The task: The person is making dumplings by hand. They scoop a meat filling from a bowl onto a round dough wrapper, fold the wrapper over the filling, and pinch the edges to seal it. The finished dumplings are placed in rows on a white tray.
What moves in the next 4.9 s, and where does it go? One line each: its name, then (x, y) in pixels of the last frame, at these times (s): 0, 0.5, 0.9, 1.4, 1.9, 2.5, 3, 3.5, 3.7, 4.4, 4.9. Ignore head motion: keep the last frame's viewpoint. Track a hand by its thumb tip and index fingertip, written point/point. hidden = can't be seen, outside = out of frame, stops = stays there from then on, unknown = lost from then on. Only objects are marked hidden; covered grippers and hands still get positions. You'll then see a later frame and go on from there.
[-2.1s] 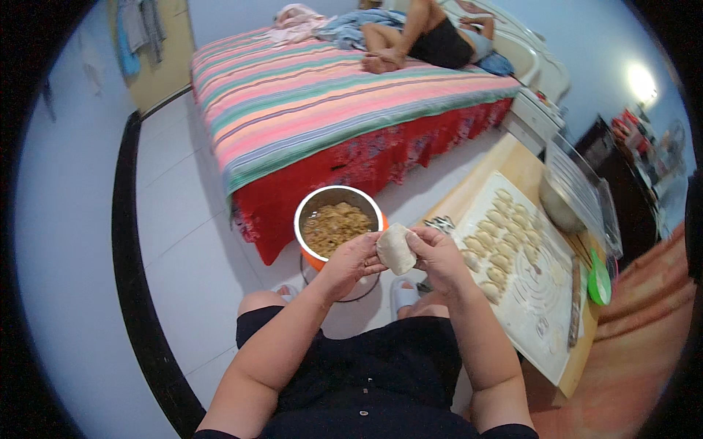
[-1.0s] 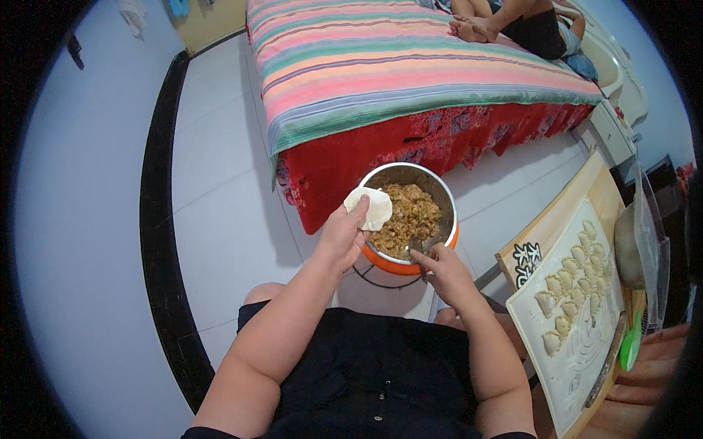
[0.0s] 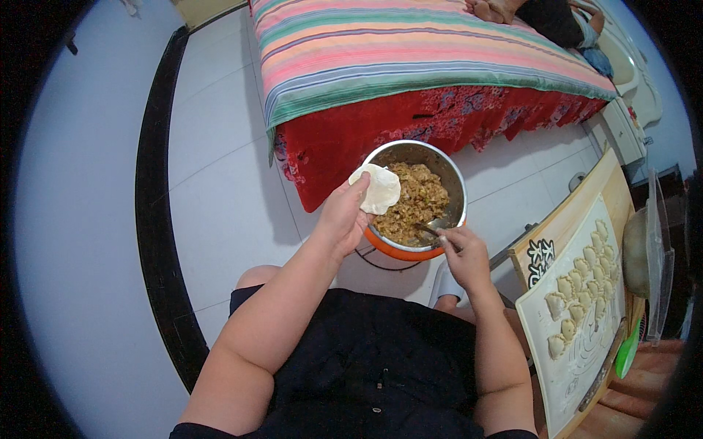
flat metal filling spatula: (429, 230) (437, 226) (438, 221) (437, 223) (423, 237) (419, 239) (425, 239) (432, 229) (439, 220) (421, 216) (426, 230)
left hand: (364, 172)/(378, 172) (367, 172)/(382, 172) (358, 167)/(382, 172) (356, 167)/(383, 171) (354, 168)/(381, 173) (355, 168)/(380, 172) (352, 169)/(375, 171) (344, 170)/(363, 169) (345, 173)/(364, 172) (356, 177)/(381, 177) (347, 169)/(371, 168)
right hand: (446, 239)/(443, 231) (449, 239)/(446, 230) (453, 237)/(450, 227) (452, 237)/(448, 229) (442, 247)/(437, 239) (440, 249)/(435, 241) (449, 237)/(438, 237) (463, 231)/(449, 231) (471, 229)/(457, 225) (447, 253)/(446, 236) (445, 240)/(443, 234)

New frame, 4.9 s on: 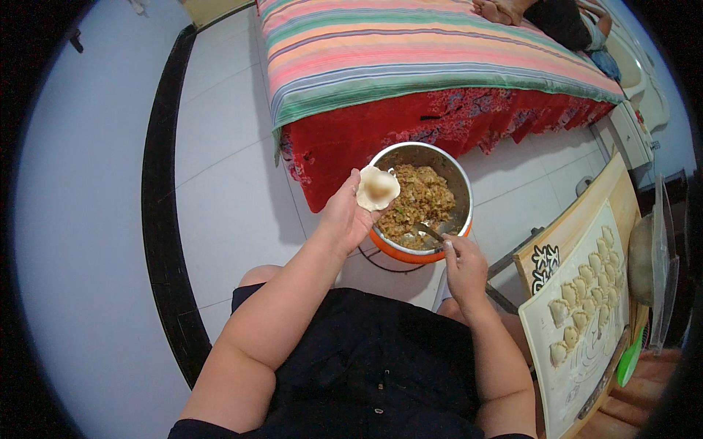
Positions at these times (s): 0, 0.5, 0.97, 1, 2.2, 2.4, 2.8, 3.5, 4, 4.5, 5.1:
round dough wrapper (dumpling): (377, 189) (376, 187) (372, 185) (372, 185) (393, 202) (392, 201) (387, 192) (389, 197) (399, 214) (400, 222) (400, 225)
flat metal filling spatula: (431, 233) (417, 239) (427, 242) (427, 242) (419, 218) (416, 217) (433, 214) (434, 215) (442, 227) (441, 225) (436, 230)
left hand: (352, 170)/(377, 170) (352, 169)/(377, 170) (347, 167)/(371, 167) (347, 167)/(370, 167) (370, 178)/(397, 180) (369, 177)/(396, 180) (366, 173)/(392, 174) (366, 175)/(393, 177) (379, 174)/(410, 187) (381, 179)/(412, 195) (385, 181)/(415, 196)
right hand: (450, 243)/(447, 237) (438, 245)/(433, 241) (455, 241)/(443, 242) (456, 241)/(444, 241) (444, 259)/(444, 243) (445, 260)/(445, 244) (466, 257)/(462, 243) (467, 252)/(461, 239) (480, 235)/(479, 226) (478, 228)/(477, 222) (479, 228)/(475, 222)

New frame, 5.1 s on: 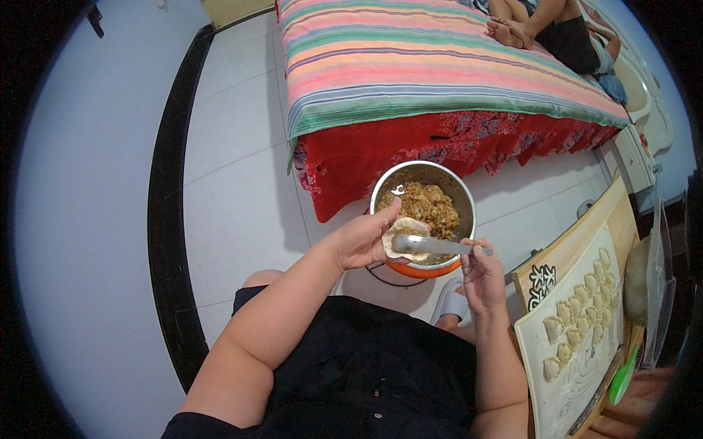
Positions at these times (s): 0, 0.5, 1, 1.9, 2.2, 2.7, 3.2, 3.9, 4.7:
round dough wrapper (dumpling): (406, 239) (394, 220) (413, 237) (404, 220) (405, 221) (404, 222) (430, 253) (441, 262) (443, 269)
flat metal filling spatula: (439, 246) (440, 255) (436, 264) stops
left hand: (394, 197)/(422, 213) (375, 185)/(406, 200) (401, 203)/(424, 217) (392, 195)/(413, 202) (393, 196)/(412, 203) (395, 198)/(413, 204) (424, 230)/(438, 233) (442, 242)/(455, 244) (438, 246)/(452, 249)
right hand: (481, 246)/(477, 240) (453, 255)/(452, 244) (444, 266)/(446, 250) (499, 247)/(496, 255) (493, 243)/(489, 240) (489, 256)/(487, 274) (584, 375)/(581, 382) (602, 405)/(596, 405) (616, 395)/(627, 384)

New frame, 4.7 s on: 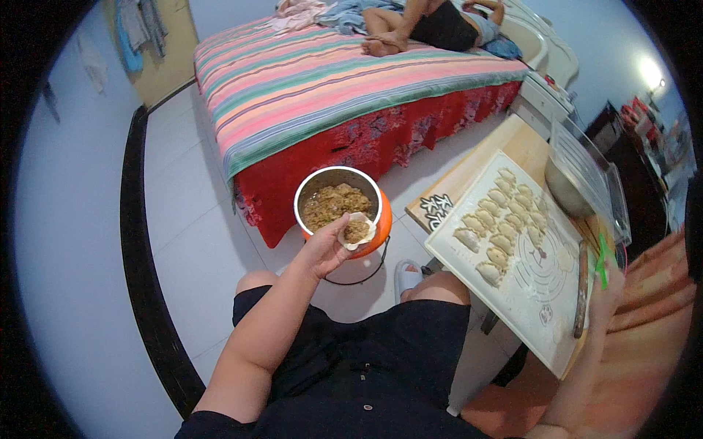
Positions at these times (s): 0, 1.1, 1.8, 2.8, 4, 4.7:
round dough wrapper (dumpling): (356, 230) (336, 216) (339, 219) (338, 210) (332, 214) (334, 220)
left hand: (343, 213)/(358, 214) (328, 201)/(344, 203) (333, 205)/(350, 208) (344, 221)/(345, 201) (336, 222)/(339, 202) (339, 229)/(344, 211)
right hand: (599, 277)/(603, 262) (353, 223)/(346, 214) (351, 225)/(347, 217) (364, 204)/(361, 194) (355, 218)/(352, 205) (356, 224)/(351, 212)

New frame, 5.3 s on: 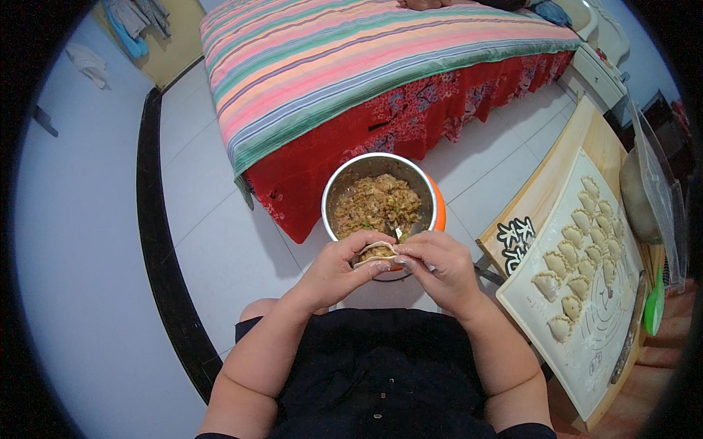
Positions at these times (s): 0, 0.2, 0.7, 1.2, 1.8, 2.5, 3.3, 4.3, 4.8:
round dough wrapper (dumpling): (377, 255) (378, 256) (375, 256) (380, 255) (380, 257) (387, 245) (390, 244) stops
left hand: (385, 265)/(390, 242) (387, 269)/(392, 240) (387, 269)/(386, 236) (389, 269)/(387, 236) (389, 269)/(389, 247) (396, 266)/(403, 226) (399, 263)/(403, 232) (398, 262)/(405, 228) (396, 250)/(402, 226)
right hand: (403, 261)/(402, 248) (405, 259)/(405, 250) (402, 265)/(400, 250) (410, 260)/(410, 249) (404, 263)/(402, 250) (409, 263)/(416, 243) (411, 257)/(413, 242) (408, 255)/(409, 244) (415, 246)/(413, 228)

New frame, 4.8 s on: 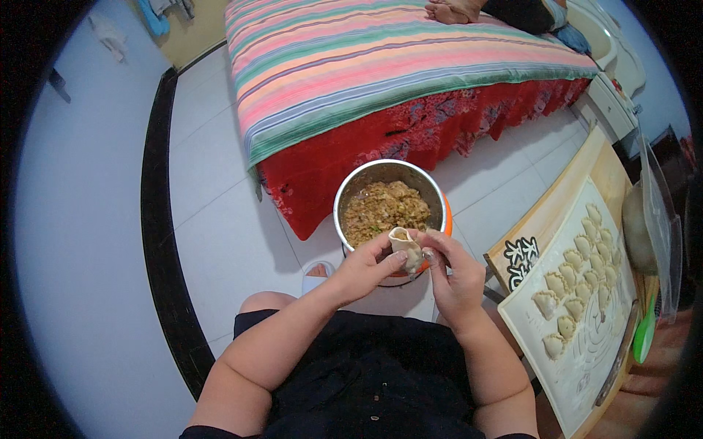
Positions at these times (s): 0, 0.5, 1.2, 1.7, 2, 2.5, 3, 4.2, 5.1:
round dough wrapper (dumpling): (406, 249) (406, 248) (406, 262) (407, 266) (408, 270) (406, 266) (405, 267) (409, 256) (410, 255)
left hand: (407, 256)/(414, 234) (408, 261)/(415, 232) (409, 262)/(419, 245) (409, 261)/(422, 249) (408, 261)/(419, 254) (406, 252)/(417, 236) stops

